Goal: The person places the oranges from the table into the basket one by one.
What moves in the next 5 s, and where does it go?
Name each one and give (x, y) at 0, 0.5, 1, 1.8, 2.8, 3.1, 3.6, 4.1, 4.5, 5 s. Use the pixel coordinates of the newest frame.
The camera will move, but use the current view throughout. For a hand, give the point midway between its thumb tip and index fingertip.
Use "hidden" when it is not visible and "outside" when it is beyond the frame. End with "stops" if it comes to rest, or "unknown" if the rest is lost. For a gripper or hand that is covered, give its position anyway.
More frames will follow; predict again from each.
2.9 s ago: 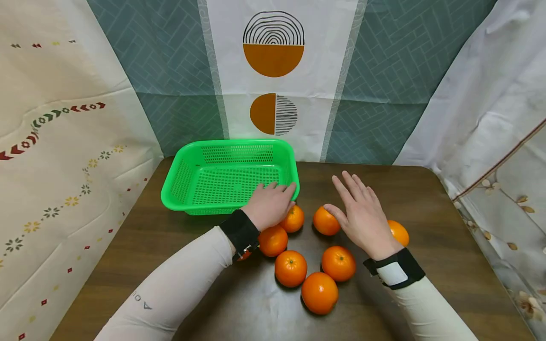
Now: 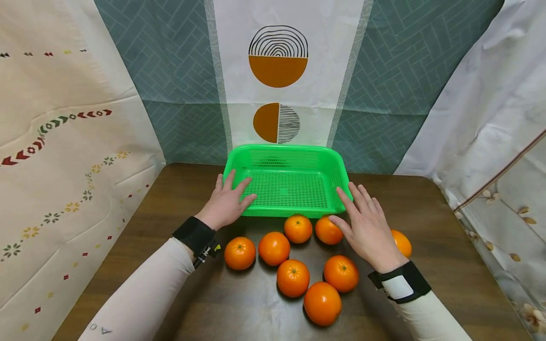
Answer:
orange: (240, 254) (240, 254) (240, 254) (240, 254) (240, 254) (240, 254) (240, 254) (242, 251) (242, 250) (241, 241)

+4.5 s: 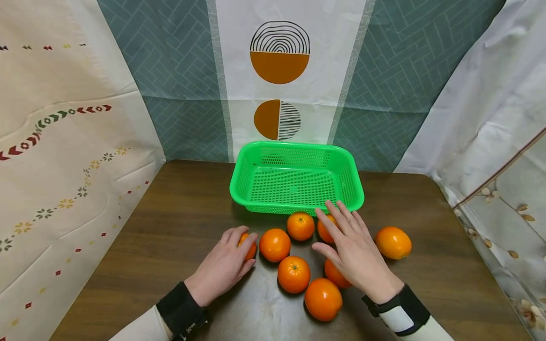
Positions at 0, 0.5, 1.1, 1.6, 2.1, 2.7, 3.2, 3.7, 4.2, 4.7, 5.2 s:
orange: (243, 247) (242, 238) (252, 216) (259, 195) (259, 183) (259, 185) (260, 188) stops
left hand: (253, 250) (252, 241) (261, 219) (268, 199) (269, 184) (270, 188) (270, 190) (268, 194) stops

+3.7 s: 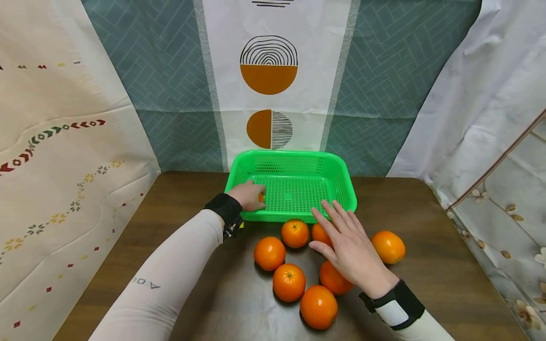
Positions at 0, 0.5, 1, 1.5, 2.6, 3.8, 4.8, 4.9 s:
left hand: (262, 201) (262, 204) (262, 205) (262, 204) (265, 199) (271, 187) (282, 239) (282, 242)

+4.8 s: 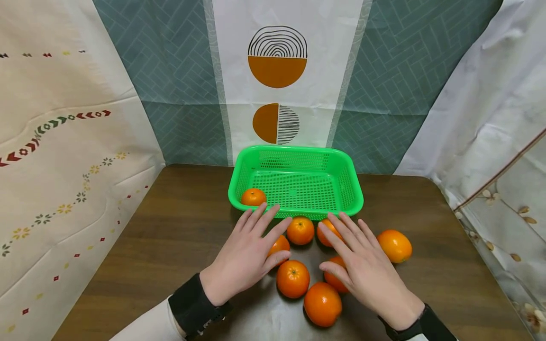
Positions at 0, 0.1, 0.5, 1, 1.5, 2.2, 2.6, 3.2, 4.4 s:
orange: (394, 246) (394, 246) (394, 246) (394, 246) (394, 246) (394, 246) (392, 244) (391, 243) (356, 203)
left hand: (288, 237) (288, 240) (293, 247) (304, 254) (313, 256) (314, 257) (314, 256) (308, 250) (298, 239)
right hand: (318, 245) (322, 245) (339, 245) (357, 241) (371, 237) (372, 239) (374, 242) (375, 241) (340, 203)

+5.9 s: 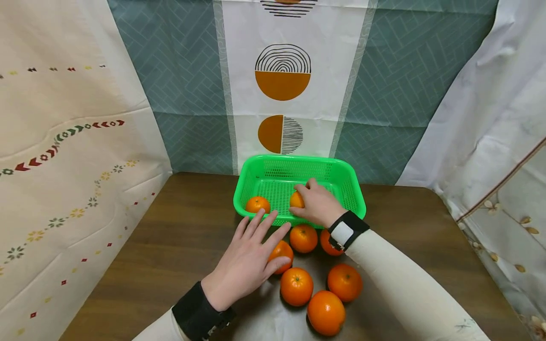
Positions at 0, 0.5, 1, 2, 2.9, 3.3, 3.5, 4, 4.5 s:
orange: (303, 201) (291, 203) (288, 206) stops
orange: (278, 257) (278, 257) (278, 257) (278, 257) (279, 255) (279, 255) (278, 253) (277, 249) (280, 217)
left hand: (287, 242) (283, 243) (282, 244) (287, 250) (286, 260) (285, 258) (284, 257) (283, 254) (285, 222)
right hand: (290, 199) (280, 202) (276, 205) (277, 200) (300, 206) (307, 213) (308, 215) (312, 217) unknown

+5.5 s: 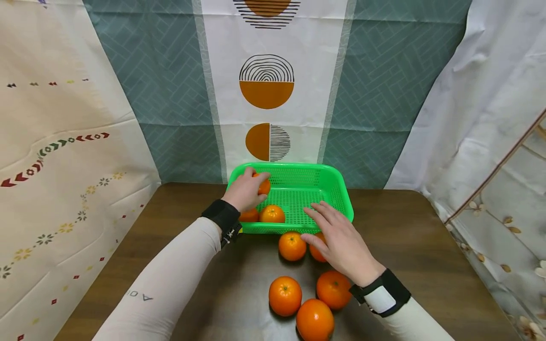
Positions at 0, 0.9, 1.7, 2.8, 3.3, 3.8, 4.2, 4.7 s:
orange: (258, 186) (254, 193) hidden (249, 196) stops
left hand: (265, 185) (260, 193) (261, 190) (270, 206) (268, 210) stops
right hand: (301, 224) (302, 226) (309, 231) (317, 249) (313, 250) (308, 252) (310, 251) (312, 244)

